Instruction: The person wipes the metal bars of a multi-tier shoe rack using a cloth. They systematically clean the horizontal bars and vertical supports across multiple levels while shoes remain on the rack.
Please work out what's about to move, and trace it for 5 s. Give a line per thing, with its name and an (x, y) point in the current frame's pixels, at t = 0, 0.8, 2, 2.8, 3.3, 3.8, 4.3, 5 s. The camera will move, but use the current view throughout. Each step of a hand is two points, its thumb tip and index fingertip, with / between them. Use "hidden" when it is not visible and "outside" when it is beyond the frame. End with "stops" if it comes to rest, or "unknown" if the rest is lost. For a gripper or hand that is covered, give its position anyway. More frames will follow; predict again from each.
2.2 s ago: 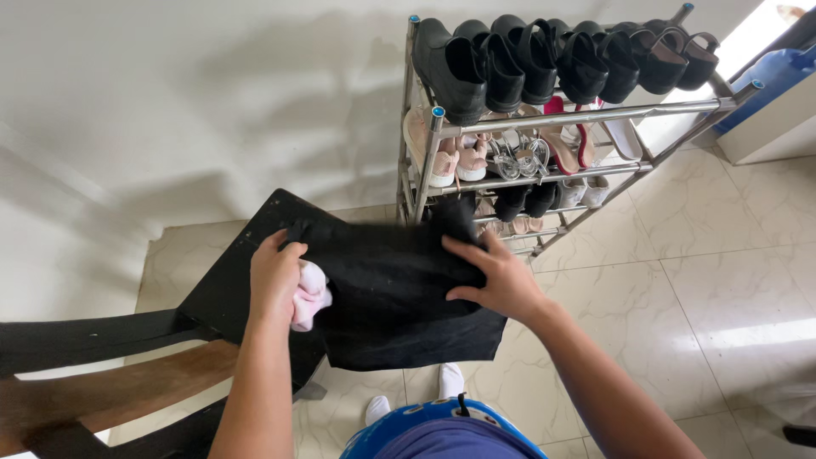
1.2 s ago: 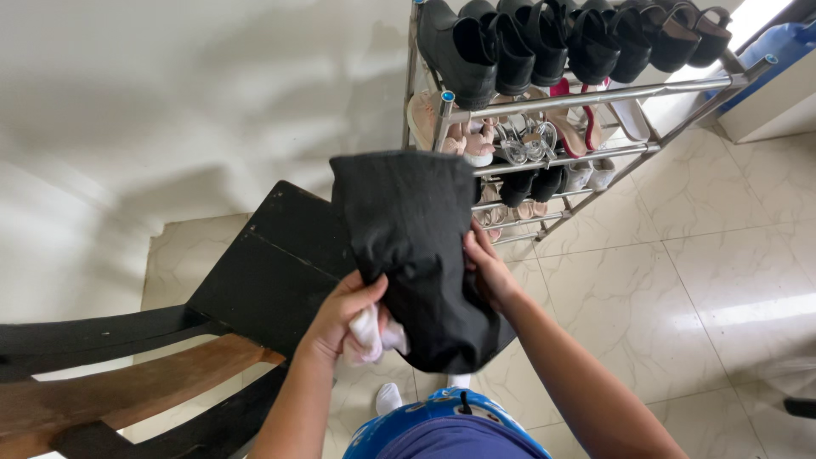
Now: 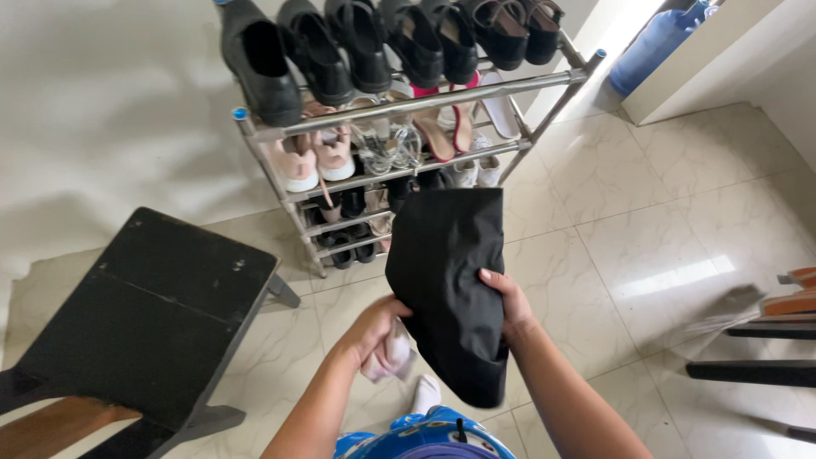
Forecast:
black drawstring bag: (449, 287) (492, 261) (455, 241) (413, 226) (431, 214) (501, 180) (473, 197) (453, 158)
pale pink cloth: (390, 353) hidden (417, 314) (399, 325) (408, 353) (375, 348) (424, 331) (428, 337)
left hand: (406, 309)/(419, 305) (437, 333)/(482, 309) (426, 255)/(403, 238) (402, 265)/(391, 261) (438, 329)/(401, 257) (351, 297)/(373, 290) (411, 275)/(411, 257) (401, 307)/(386, 247)
right hand: (483, 271)/(459, 264) (582, 242)/(532, 218) (470, 238)/(464, 215) (459, 272)/(438, 236) (470, 235)/(459, 228) (516, 204)/(487, 204) (474, 231)/(459, 220) (500, 192)/(482, 184)

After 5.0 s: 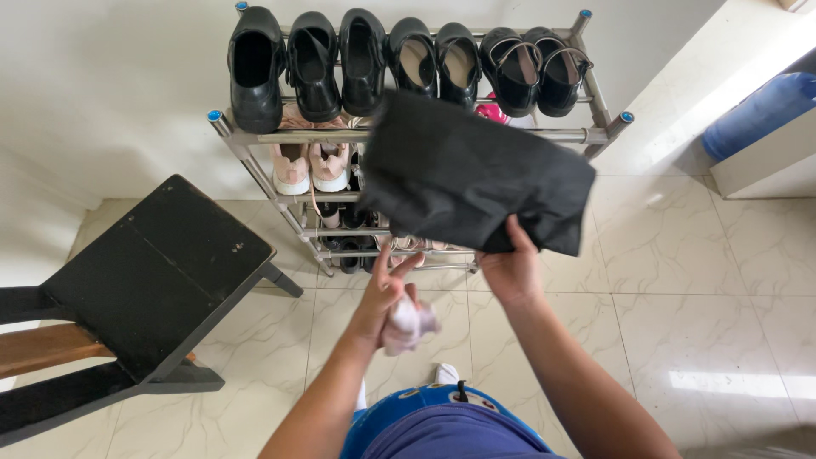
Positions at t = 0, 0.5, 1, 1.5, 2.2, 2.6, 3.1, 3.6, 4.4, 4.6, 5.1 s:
black drawstring bag: (478, 176) (367, 193) (414, 188) (430, 213) (394, 285) (412, 251) (426, 250) (405, 241) (421, 232) (420, 243) (424, 260)
pale pink cloth: (408, 325) (383, 288) (390, 288) (374, 307) (358, 316) (311, 298) (364, 314) (353, 302) (296, 275) (294, 279) (307, 298)
left hand: (390, 287)/(394, 236) (354, 221)/(362, 224) (374, 210)/(394, 231) (368, 236)/(392, 256) (338, 234)/(363, 235) (275, 226)/(344, 241) (381, 279)/(389, 256) (358, 237)/(366, 235) (313, 225)/(299, 239) (314, 261)/(325, 244) (339, 254)/(340, 226)
right hand: (514, 217)/(499, 207) (506, 205)/(562, 169) (486, 259)/(491, 257) (516, 236)/(501, 227) (448, 318)/(425, 303) (518, 271)/(510, 276) (456, 265)/(455, 244) (413, 288)/(394, 256) (494, 240)/(543, 196) (501, 212)/(553, 163) (524, 231)/(507, 226)

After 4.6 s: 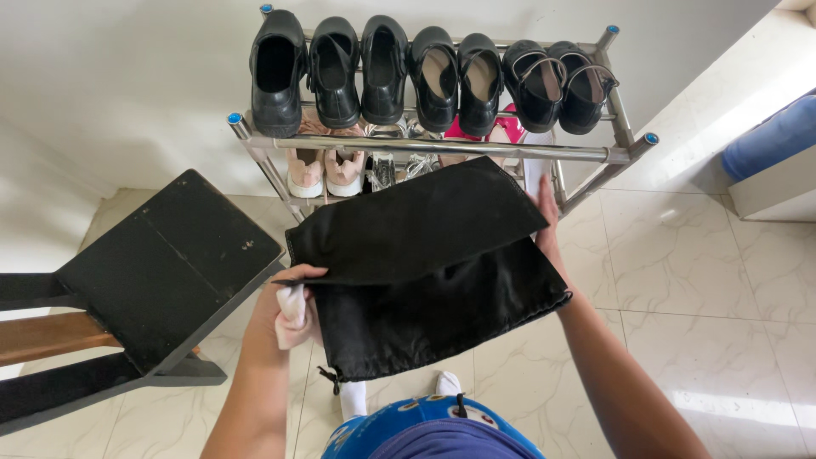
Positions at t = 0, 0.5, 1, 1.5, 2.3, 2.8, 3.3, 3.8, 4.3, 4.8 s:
black drawstring bag: (421, 265) (427, 282) (453, 271) (435, 290) (404, 282) (424, 281) (501, 327) (511, 306) (508, 308) (498, 274)
pale pink cloth: (293, 315) (309, 334) (318, 339) (327, 345) (330, 334) (351, 341) (435, 329) (497, 358) (479, 334) (470, 300)
left hand: (312, 294)/(322, 275) (338, 284)/(336, 255) (384, 327)/(351, 256) (332, 292)/(341, 274) (316, 283)/(321, 302) (382, 320)/(366, 280) (446, 301)/(432, 275) (502, 306)/(506, 306) (497, 303)/(497, 312) (488, 279)/(490, 272)
right hand: (499, 226)/(546, 175) (525, 244)/(507, 241) (534, 229)/(528, 225) (514, 252)/(513, 244) (495, 262)/(502, 251) (500, 307)/(497, 287) (532, 338)/(525, 310) (536, 314)/(523, 300) (520, 302)/(515, 297) (514, 298)/(513, 285)

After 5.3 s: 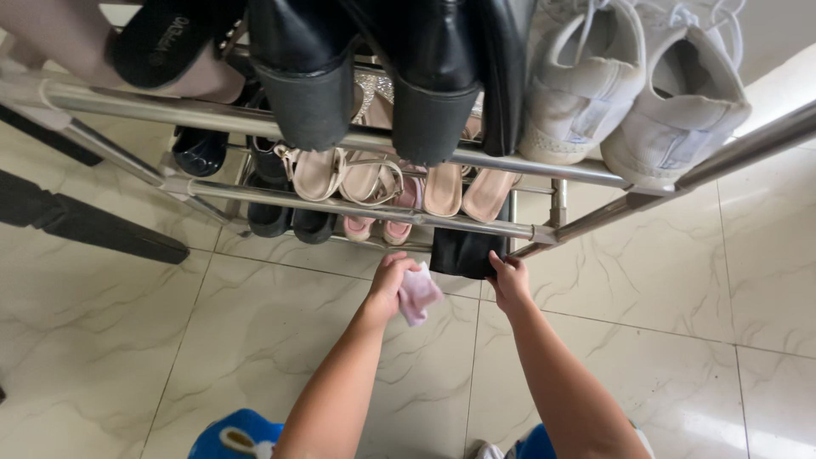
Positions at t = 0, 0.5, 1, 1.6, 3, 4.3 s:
black drawstring bag: (467, 251) (424, 375) stops
pale pink cloth: (418, 292) (405, 266) (346, 376) hidden hidden hidden
left hand: (416, 265)/(407, 251) (396, 253)/(397, 266) (299, 302)/(300, 296) unknown
right hand: (492, 253)/(505, 256) (410, 261)/(426, 228) (366, 359)/(338, 330) unknown

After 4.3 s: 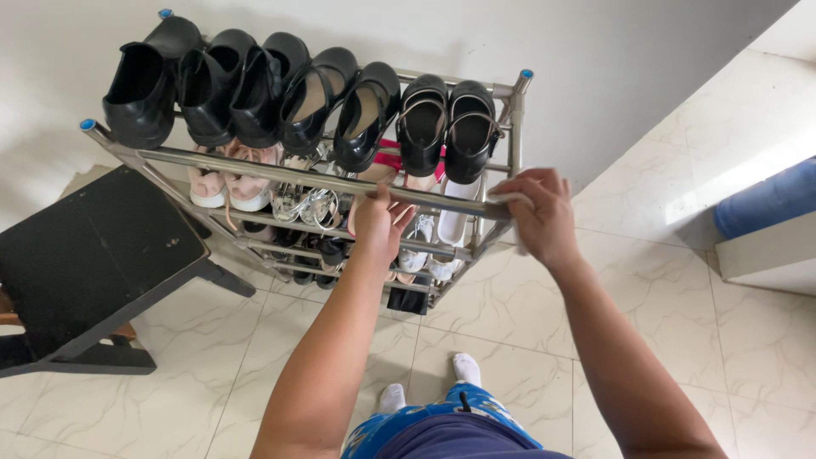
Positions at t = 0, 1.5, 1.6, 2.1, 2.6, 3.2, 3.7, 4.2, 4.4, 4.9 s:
pale pink cloth: (514, 208) (484, 160) (500, 124) (543, 110) (515, 189) (290, 261) (299, 204) (370, 224) (396, 249) (419, 326)
metal shoe rack: (331, 191) (331, 191) (331, 191) (331, 191) (331, 191) (331, 191) (331, 191) (319, 177) (320, 192) (337, 223)
left hand: (382, 184)/(394, 189) (361, 219)/(373, 223) (362, 223)/(375, 226) (361, 235)/(372, 236) (358, 238)/(315, 240) (256, 225)/(273, 235) (266, 160)/(282, 171) (344, 183)/(363, 187) (367, 207)/(384, 201) (388, 282)/(384, 256)
right hand: (519, 200)/(503, 190) (490, 187)/(472, 178) (506, 146)/(485, 131) (543, 110)/(528, 95) (520, 145)/(500, 151) (411, 167)/(406, 149) (556, 177)/(555, 175) (513, 178)/(502, 177) (507, 186)/(494, 184) (498, 259)/(483, 262)

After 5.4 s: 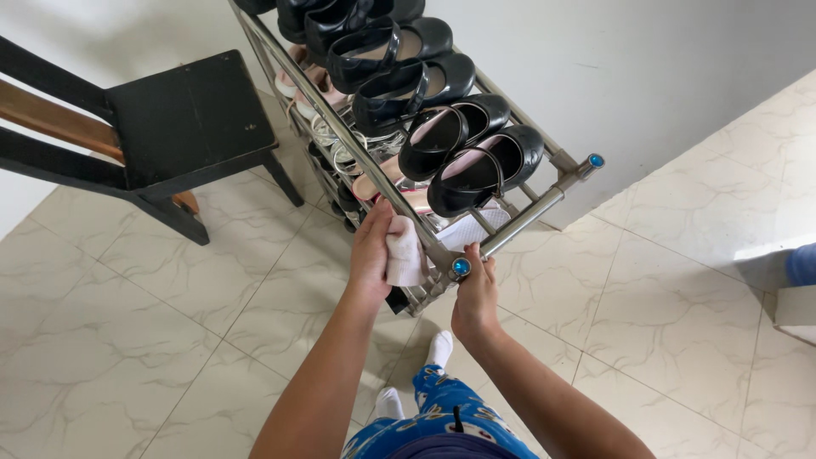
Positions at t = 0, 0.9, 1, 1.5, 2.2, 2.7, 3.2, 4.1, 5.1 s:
pale pink cloth: (404, 251) (487, 229) (529, 205) (501, 240) (560, 204) (560, 191) (562, 187) (529, 163) (530, 177)
metal shoe rack: (402, 159) (420, 167) stops
left hand: (385, 208)/(394, 203) (468, 247)/(459, 225) (476, 253)/(467, 240) (472, 239)/(470, 223) (454, 240)/(456, 232) (454, 242)/(448, 224) (451, 239)/(449, 225) (564, 200)/(544, 188) (547, 193)/(525, 186)
right hand: (475, 249)/(471, 246) (485, 247)/(474, 231) (522, 223)/(510, 211) (535, 244)/(507, 228) (555, 214)/(584, 183) (561, 213)/(570, 171) (573, 206)/(557, 175) (546, 164)/(521, 151) (534, 187)/(521, 160)

